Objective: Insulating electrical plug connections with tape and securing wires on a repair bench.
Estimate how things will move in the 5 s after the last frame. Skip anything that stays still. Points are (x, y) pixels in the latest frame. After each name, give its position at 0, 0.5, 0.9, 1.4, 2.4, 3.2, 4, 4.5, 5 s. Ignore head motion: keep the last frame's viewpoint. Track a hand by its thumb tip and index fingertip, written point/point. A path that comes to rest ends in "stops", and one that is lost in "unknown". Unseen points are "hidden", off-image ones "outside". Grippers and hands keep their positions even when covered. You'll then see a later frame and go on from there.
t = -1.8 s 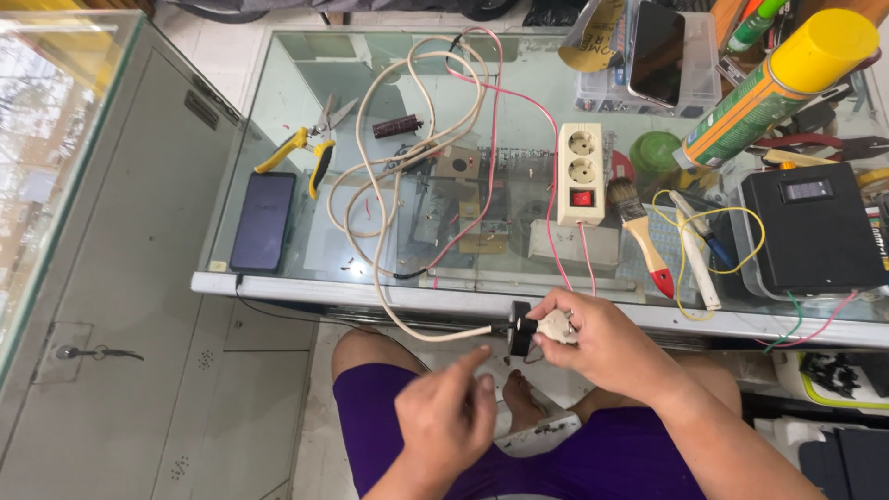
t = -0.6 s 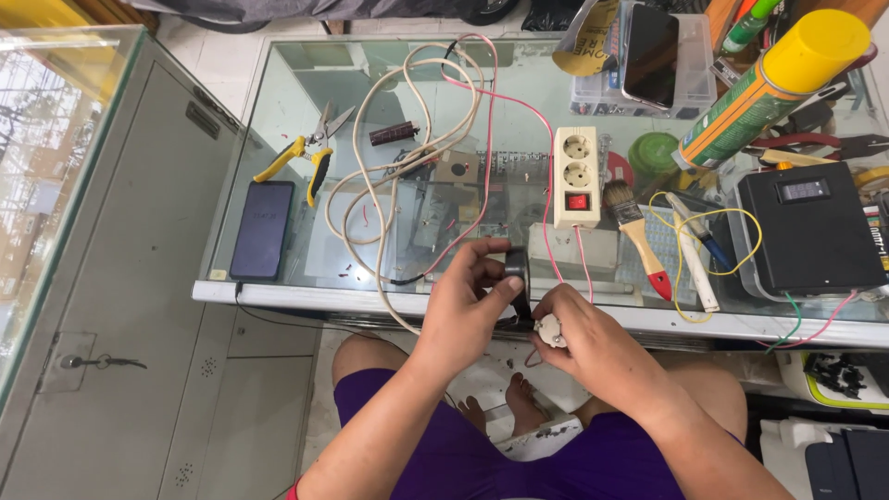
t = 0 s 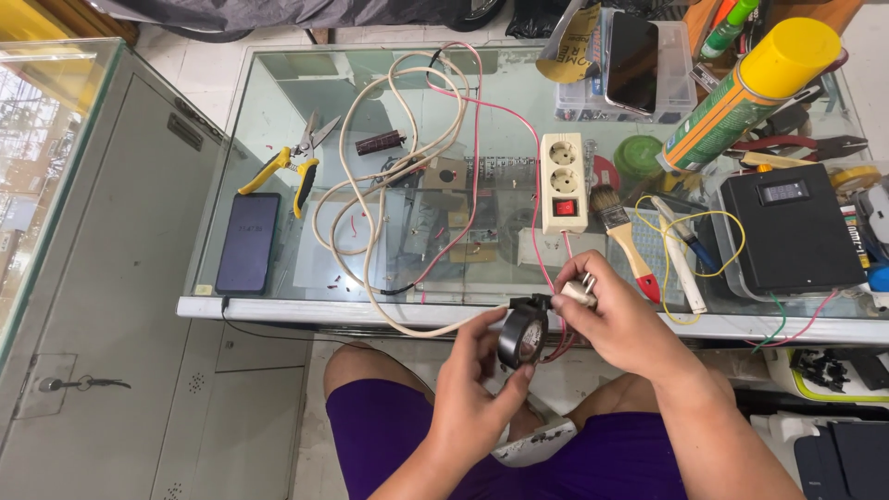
black electrical tape roll: (522, 336) (534, 331) (529, 326) (510, 345) (526, 316) (522, 298) (526, 288) (539, 281) (535, 340)
white plug with cream cord: (578, 293) (570, 315) (575, 317) (551, 323) (580, 302) (570, 322) (559, 327) (575, 315) (597, 309)
left hand: (528, 369)/(508, 317) (530, 353)/(550, 347) (508, 380)/(535, 360) (509, 292)/(485, 294) (537, 338)/(515, 283) (513, 335)/(523, 314) (548, 293)/(521, 260) (551, 299)/(526, 251) (537, 373)/(509, 338)
right hand: (556, 298)/(561, 290) (552, 306)/(555, 311) (543, 332)/(556, 317) (519, 346)/(528, 324) (548, 308)/(560, 299) (545, 313)/(542, 300) (524, 328)/(525, 320) (544, 330)/(550, 321) (560, 322)/(568, 315)

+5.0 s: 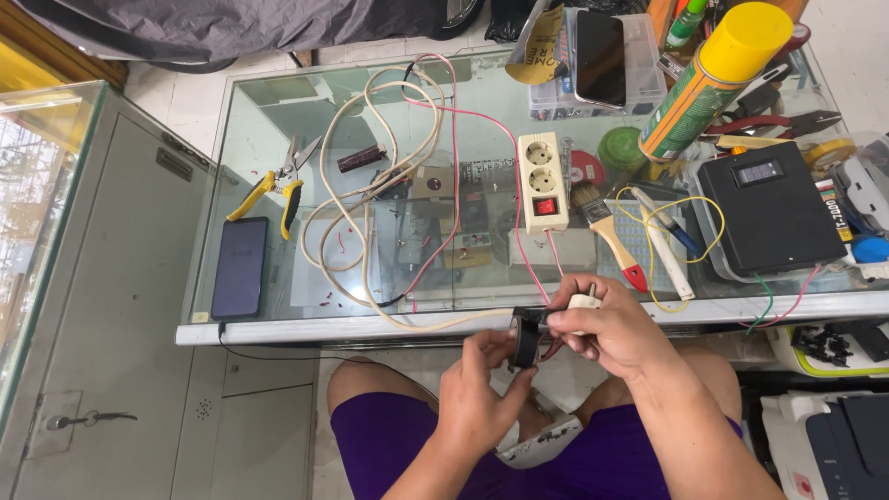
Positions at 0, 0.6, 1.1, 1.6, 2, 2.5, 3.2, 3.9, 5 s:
black electrical tape roll: (525, 342) (511, 305) (507, 294) (507, 306) (517, 333) (520, 320) (521, 293) (507, 311) (512, 342)
white plug with cream cord: (583, 307) (563, 327) (547, 335) (566, 310) (582, 304) (582, 325) (553, 350) (582, 308) (570, 337)
left hand: (529, 375)/(499, 342) (517, 343)/(494, 320) (511, 299)/(492, 265) (514, 314)/(513, 274) (519, 355)/(516, 341) (512, 346)/(509, 323) (537, 307)/(508, 264) (514, 332)/(500, 281) (510, 361)/(516, 358)
right hand: (549, 322)/(556, 314) (535, 338)/(522, 312) (516, 349)/(507, 325) (536, 317)/(549, 311) (544, 310)/(554, 309) (551, 326)/(562, 322) (520, 352)/(536, 346) (544, 308)/(553, 308) (531, 348)/(535, 327)

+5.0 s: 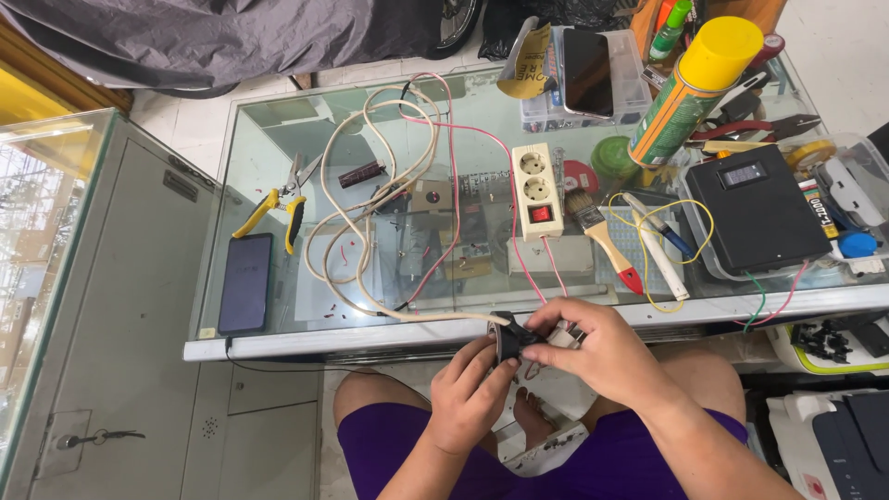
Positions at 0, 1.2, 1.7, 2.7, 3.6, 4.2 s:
black electrical tape roll: (506, 344) (503, 293) (487, 318) (503, 349) (498, 348) (492, 353)
white plug with cream cord: (563, 337) hidden hidden (540, 351) (550, 363) hidden
left hand: (505, 363)/(510, 360) (477, 293)/(469, 289) (513, 293)/(500, 276) (491, 374)/(496, 352) (484, 358)/(494, 344) (510, 353)/(490, 320)
right hand: (525, 350)/(529, 329) (511, 325)/(516, 321) (502, 322)/(506, 313) (513, 308)/(509, 311) (517, 333)/(517, 325) (508, 316)/(509, 325)

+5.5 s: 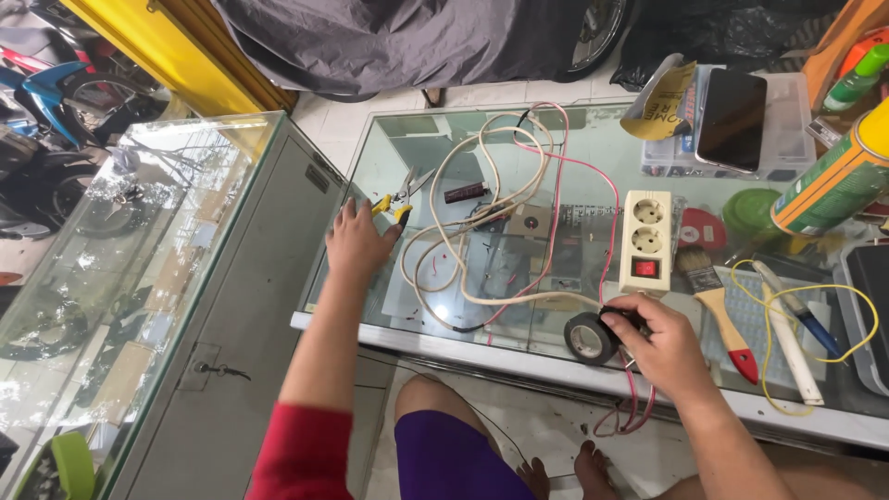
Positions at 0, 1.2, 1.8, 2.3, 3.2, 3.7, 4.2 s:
black electrical tape roll: (590, 337) (583, 330) (577, 330) (576, 330) (583, 314) (584, 306) (584, 306)
yellow-handled snips: (394, 203) (478, 383) (478, 341) (494, 326) (509, 307) (468, 344) (457, 279)
left hand: (399, 229)/(369, 202) (460, 408)/(460, 358) (466, 365)/(462, 324) (463, 325)/(469, 307) (482, 309)/(484, 295) (487, 370)/(447, 323) (477, 294)/(432, 261)
right hand: (607, 318)/(605, 307) (584, 311)/(579, 317) (583, 303)/(575, 299) (578, 306)/(569, 301) (581, 284)/(574, 279) (591, 260)/(587, 251) (606, 346)/(580, 355)

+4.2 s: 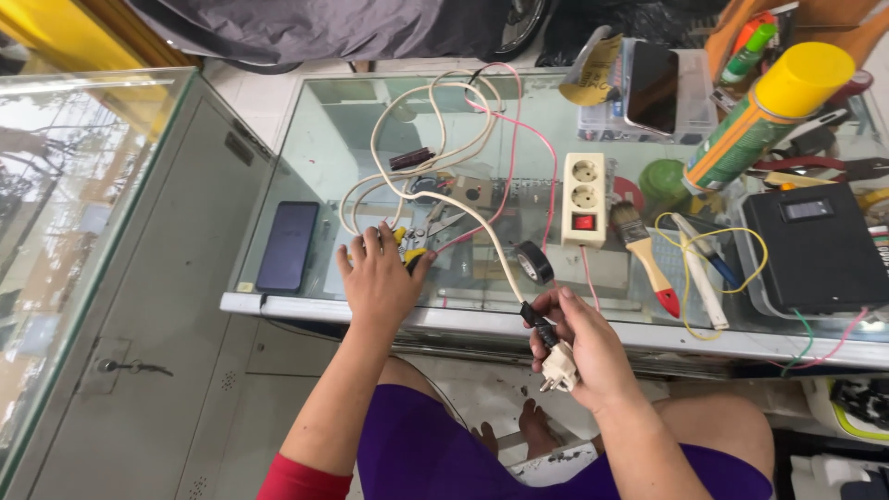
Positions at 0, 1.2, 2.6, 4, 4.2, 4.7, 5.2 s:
white plug with cream cord: (558, 367) (630, 359) hidden (623, 372) (634, 387) hidden hidden
left hand: (432, 260)/(382, 230) (540, 360)/(560, 324) (569, 372)/(568, 380) (562, 373)/(579, 355) (571, 359)/(580, 347) (574, 352)/(543, 358) (561, 345)/(559, 349)
right hand: (560, 294)/(537, 306) (590, 355)/(576, 346) (596, 393)/(587, 384) (585, 388)/(599, 355) (663, 328)/(592, 337) (595, 360)/(592, 351) (580, 369)/(582, 359)

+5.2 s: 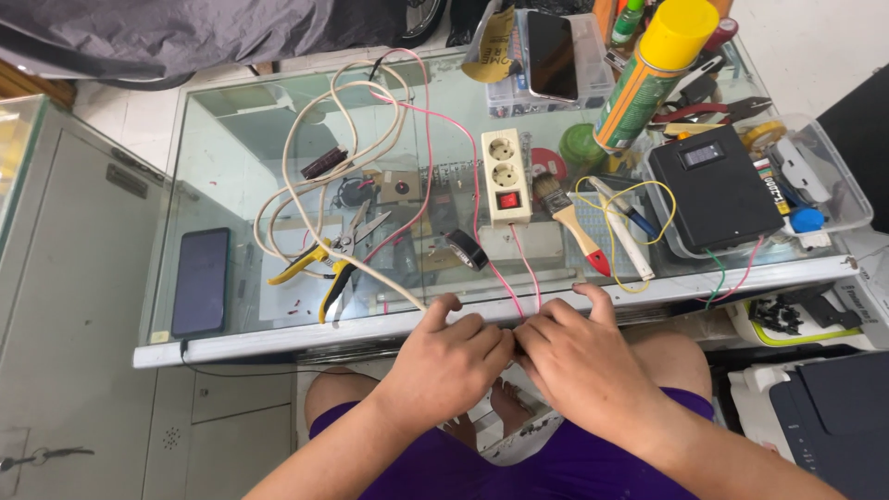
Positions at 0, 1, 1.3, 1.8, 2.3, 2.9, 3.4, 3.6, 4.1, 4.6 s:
white plug with cream cord: hidden (501, 367) (478, 371) (470, 372) (426, 378) (474, 374) (596, 285) (605, 256) (594, 260) (577, 276)
yellow-handled snips: (333, 256) (333, 256) (333, 256) (333, 256) (333, 256) (333, 256) (333, 256) (335, 259) (223, 179) (254, 150)
left hand: (497, 332)/(497, 336) (482, 385)/(468, 353) (477, 384)/(475, 368) (457, 379)/(467, 364) (406, 374)/(409, 349) (452, 367)/(448, 319) (359, 300)/(298, 238) (352, 310)/(305, 244) (255, 201)/(204, 186) (283, 174)/(224, 158)
right hand: (522, 349)/(523, 338) (499, 325)/(461, 323) (480, 325)/(444, 322) (461, 328)/(450, 342) (496, 350)/(473, 325) (488, 364)/(458, 318) (551, 273)/(541, 251) (569, 254)/(553, 234) (556, 260)/(539, 248) (537, 276)/(516, 250)

